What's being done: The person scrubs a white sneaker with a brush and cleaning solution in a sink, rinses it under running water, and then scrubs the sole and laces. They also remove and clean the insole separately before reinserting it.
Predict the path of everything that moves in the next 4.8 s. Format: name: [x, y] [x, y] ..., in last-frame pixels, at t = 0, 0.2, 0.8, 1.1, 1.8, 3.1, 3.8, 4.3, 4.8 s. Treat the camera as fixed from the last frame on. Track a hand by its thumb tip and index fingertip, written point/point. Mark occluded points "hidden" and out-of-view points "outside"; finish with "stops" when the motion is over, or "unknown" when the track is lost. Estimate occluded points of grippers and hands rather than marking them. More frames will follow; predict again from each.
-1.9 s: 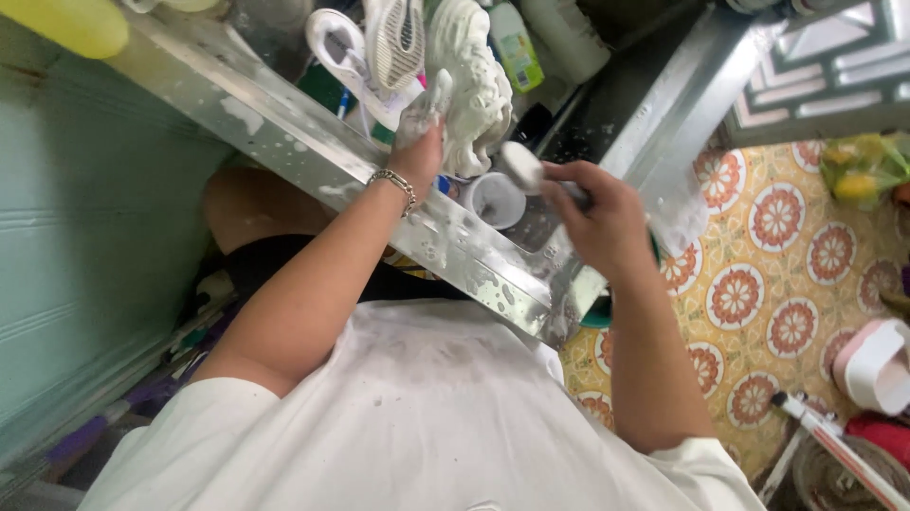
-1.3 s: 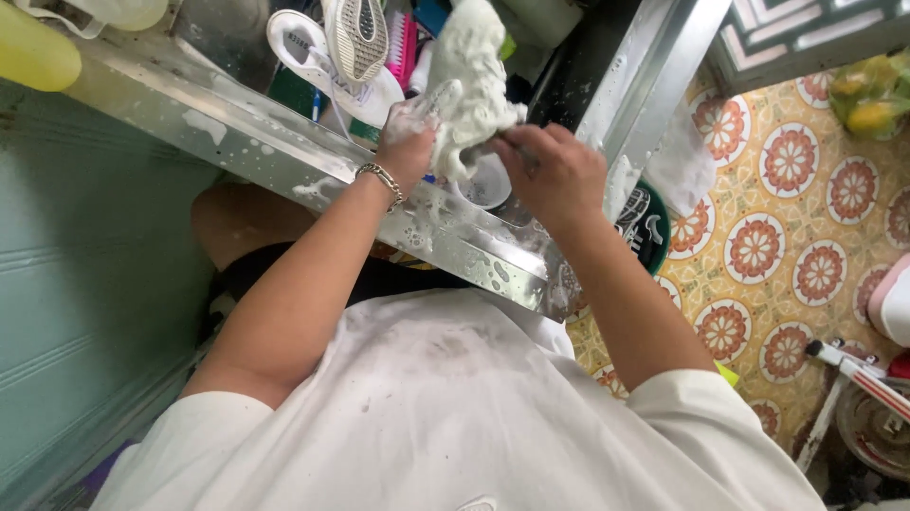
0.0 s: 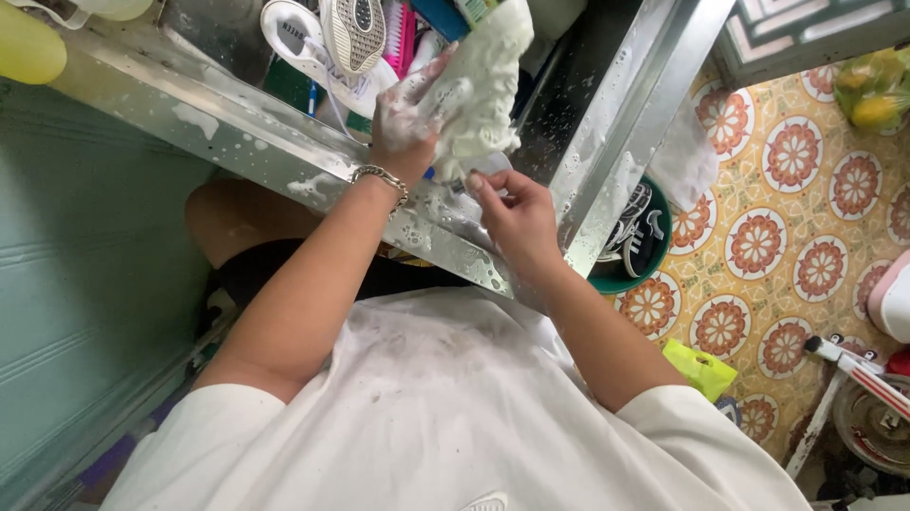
white lace-up sneaker: [481, 92] [472, 85] [467, 76] [474, 83] [488, 78] [491, 89] stops
white scrub brush with grey handle: [476, 182] [479, 170] [482, 152] [482, 167] [491, 146] [480, 174] [471, 180] [481, 170] [479, 173]
left hand: [433, 103]/[432, 80] [433, 120]/[442, 85] [426, 121]/[427, 100] [416, 111]/[438, 68] [441, 112]/[460, 78] [439, 98]/[450, 104] [451, 100]/[458, 76] [447, 99]/[462, 82] [432, 101]/[460, 81]
right hand: [472, 180]/[476, 203] [482, 152]/[466, 171] [482, 134]/[465, 149] [469, 167]/[468, 173] [493, 136]/[486, 136] [483, 175]/[487, 182] [473, 179]/[479, 197] [484, 173]/[485, 168] [482, 158]/[463, 185]

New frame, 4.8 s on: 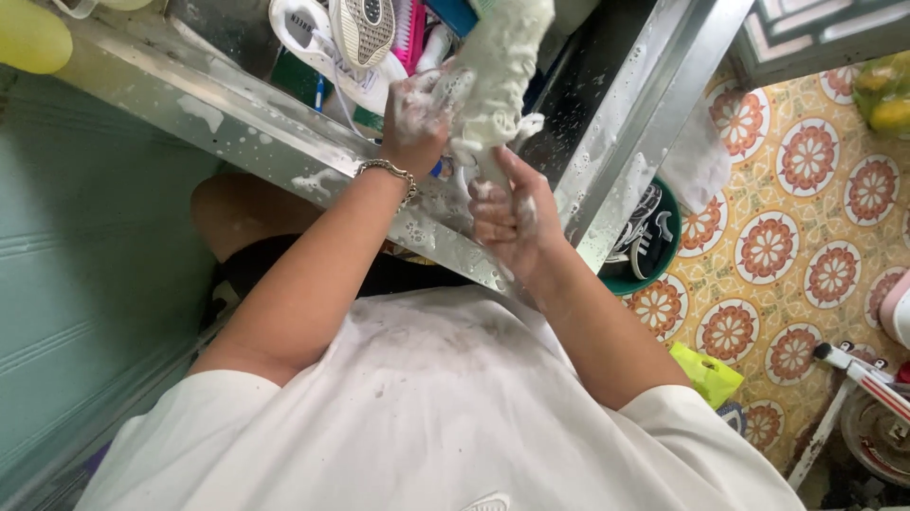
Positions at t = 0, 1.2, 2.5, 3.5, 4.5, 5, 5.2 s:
white lace-up sneaker: [500, 78] [488, 78] [481, 58] [492, 168] [467, 197] [466, 182] [454, 188]
white scrub brush with grey handle: [491, 168] [508, 125] [482, 150] [595, 132] [534, 164] [479, 198] [496, 161]
left hand: [444, 92]/[473, 72] [436, 98]/[450, 67] [428, 92]/[446, 48] [451, 129]/[484, 154] [494, 212]/[481, 222] [493, 215]/[470, 217] [511, 213]/[468, 219]
right hand: [494, 153]/[473, 180] [497, 128]/[506, 131] [486, 142]/[468, 149] [569, 145]/[568, 155] [530, 193]/[525, 183] [499, 207]/[503, 194] [489, 183]/[500, 177]

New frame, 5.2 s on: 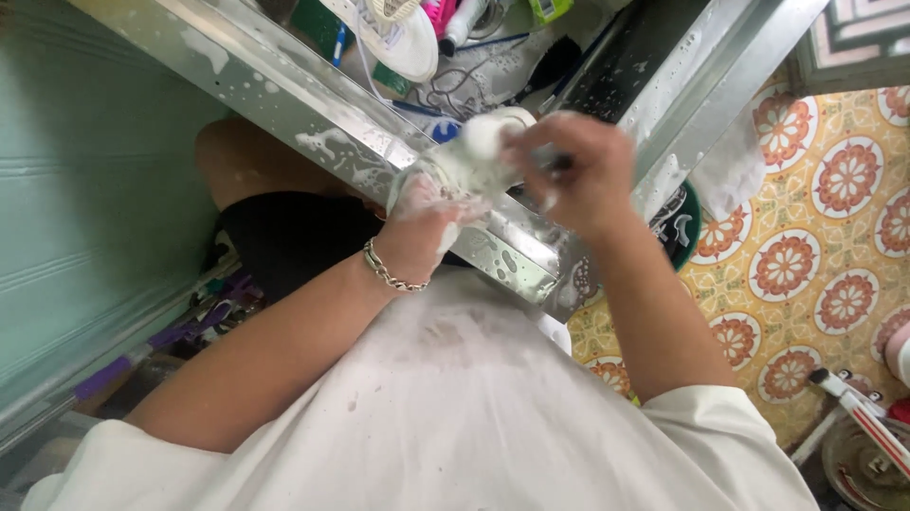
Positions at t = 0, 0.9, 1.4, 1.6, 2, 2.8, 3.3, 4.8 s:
white lace-up sneaker: [462, 168] [471, 177] [479, 185] [477, 181] [488, 173] [480, 173] [487, 177] outside
white scrub brush with grey handle: [509, 145] [539, 170] [581, 168] [592, 169] [504, 214] [539, 174] [566, 158] hidden
left hand: [518, 202]/[472, 202] [479, 250]/[497, 240] [497, 251]/[494, 256] [499, 245]/[498, 239] [497, 263]/[487, 255] [442, 261]/[460, 275] [451, 262]/[479, 279] outside
right hand: [499, 167]/[511, 162] [533, 164]/[541, 164] [554, 187]/[565, 185] [559, 182]/[569, 185] [516, 203]/[530, 203] [524, 179]/[535, 177] [532, 177]/[550, 178] outside

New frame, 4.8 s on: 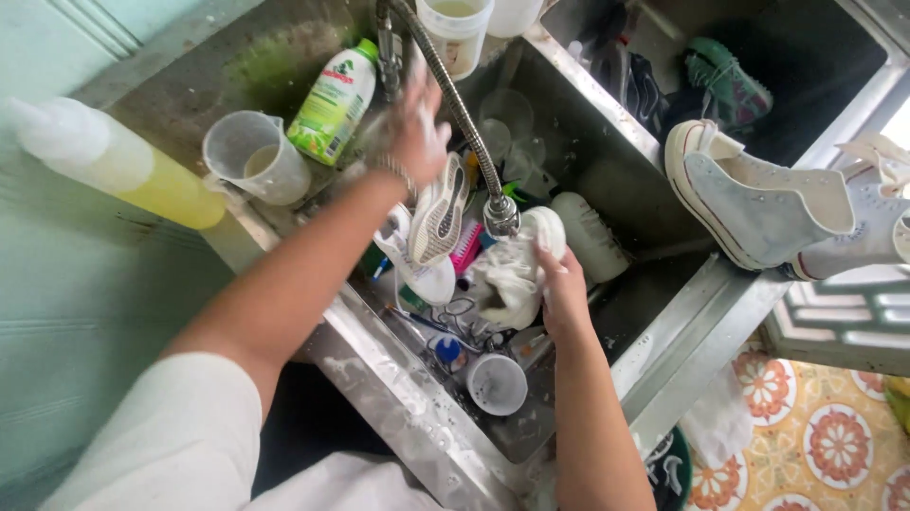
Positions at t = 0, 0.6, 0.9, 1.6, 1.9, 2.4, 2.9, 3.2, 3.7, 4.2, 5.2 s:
white lace-up sneaker: [516, 267] [491, 277] [514, 271] [481, 267] [502, 240] [515, 214] [517, 219] [507, 229] [518, 232] [525, 230] [489, 266]
left hand: [444, 125]/[434, 69] [484, 229]/[493, 210] [511, 240]/[527, 216] [507, 195]/[491, 199] [516, 181]/[511, 197] [477, 255]/[478, 254] [486, 249]/[482, 248] [478, 231]/[483, 230] [495, 213]/[495, 222] [507, 219]/[492, 229] [493, 209]/[463, 241]
right hand: [538, 243]/[536, 235] [514, 246]/[517, 237] [529, 240]/[539, 224] [506, 236]/[513, 216] [541, 202]/[535, 213] [547, 200]/[545, 210] [548, 196]/[549, 211] [532, 196]/[543, 214] [529, 203]/[546, 206] [541, 206]/[546, 205] [527, 231]/[496, 233]

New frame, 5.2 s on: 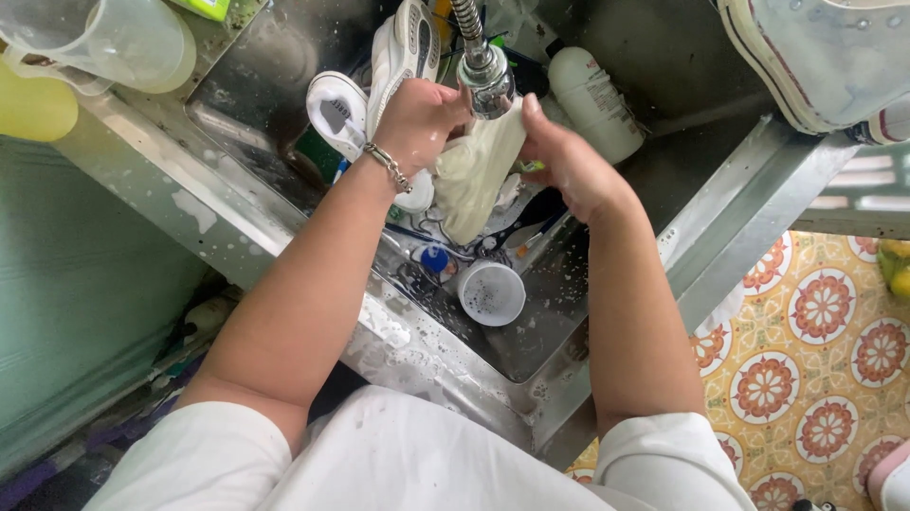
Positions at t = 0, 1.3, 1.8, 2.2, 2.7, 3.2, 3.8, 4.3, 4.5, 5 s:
white lace-up sneaker: [476, 168] [514, 136] [495, 142] [510, 137] [516, 141] [530, 124] [521, 133] [533, 125] [520, 132] [494, 128]
left hand: [476, 85]/[440, 136] [499, 115]/[477, 125] [467, 99]/[461, 122] [495, 90]/[478, 124] [514, 96]/[484, 121] [500, 114]/[471, 124] [462, 75]/[453, 118] [514, 116]/[482, 123] [499, 120]/[455, 44] [486, 110]/[468, 76]
right hand: [526, 114]/[483, 120] [545, 100]/[513, 127] [523, 106]/[490, 125] [535, 101]/[500, 125] [544, 106]/[509, 130] [561, 108]/[537, 124] [555, 109]/[535, 130] [565, 110]/[535, 122] [559, 117]/[530, 129] [527, 92]/[515, 106]

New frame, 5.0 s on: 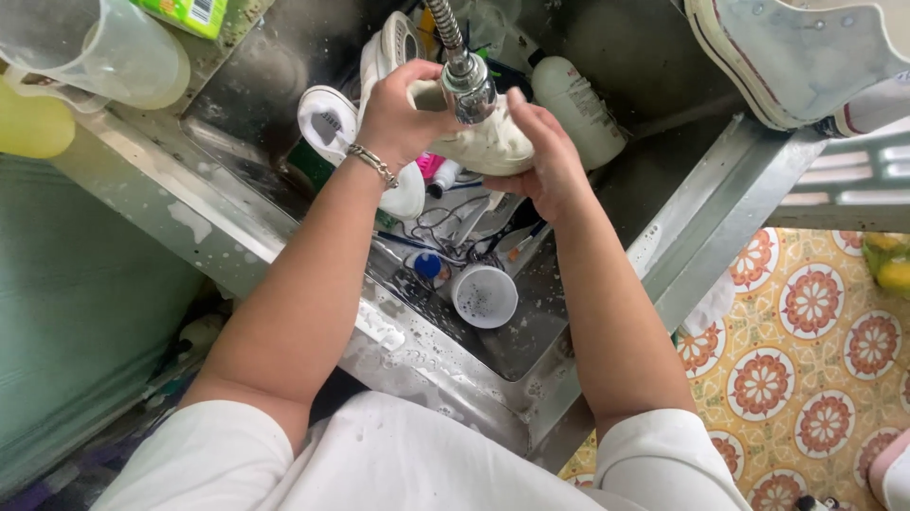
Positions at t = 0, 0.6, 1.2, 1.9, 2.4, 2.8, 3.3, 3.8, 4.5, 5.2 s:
white lace-up sneaker: [481, 135] [491, 136] [524, 148] [530, 145] [542, 104] [546, 83] [461, 130] [450, 125] [484, 191] [489, 180]
left hand: [472, 117]/[454, 86] [443, 116]/[453, 98] [457, 132]/[464, 101] [472, 150]/[469, 138] [502, 133]/[486, 126] [434, 67]/[431, 65] [391, 60]/[421, 74] [367, 65]/[408, 79] [458, 98]/[456, 133] [473, 106]/[471, 112]
right hand: [510, 99]/[500, 113] [510, 135]/[520, 119] [537, 139]/[553, 129] [544, 139]/[560, 134] [580, 137]/[575, 118] [553, 114]/[566, 96] [491, 136]/[502, 109] [478, 132]/[493, 111] [505, 201]/[514, 207] [501, 191]/[511, 174]

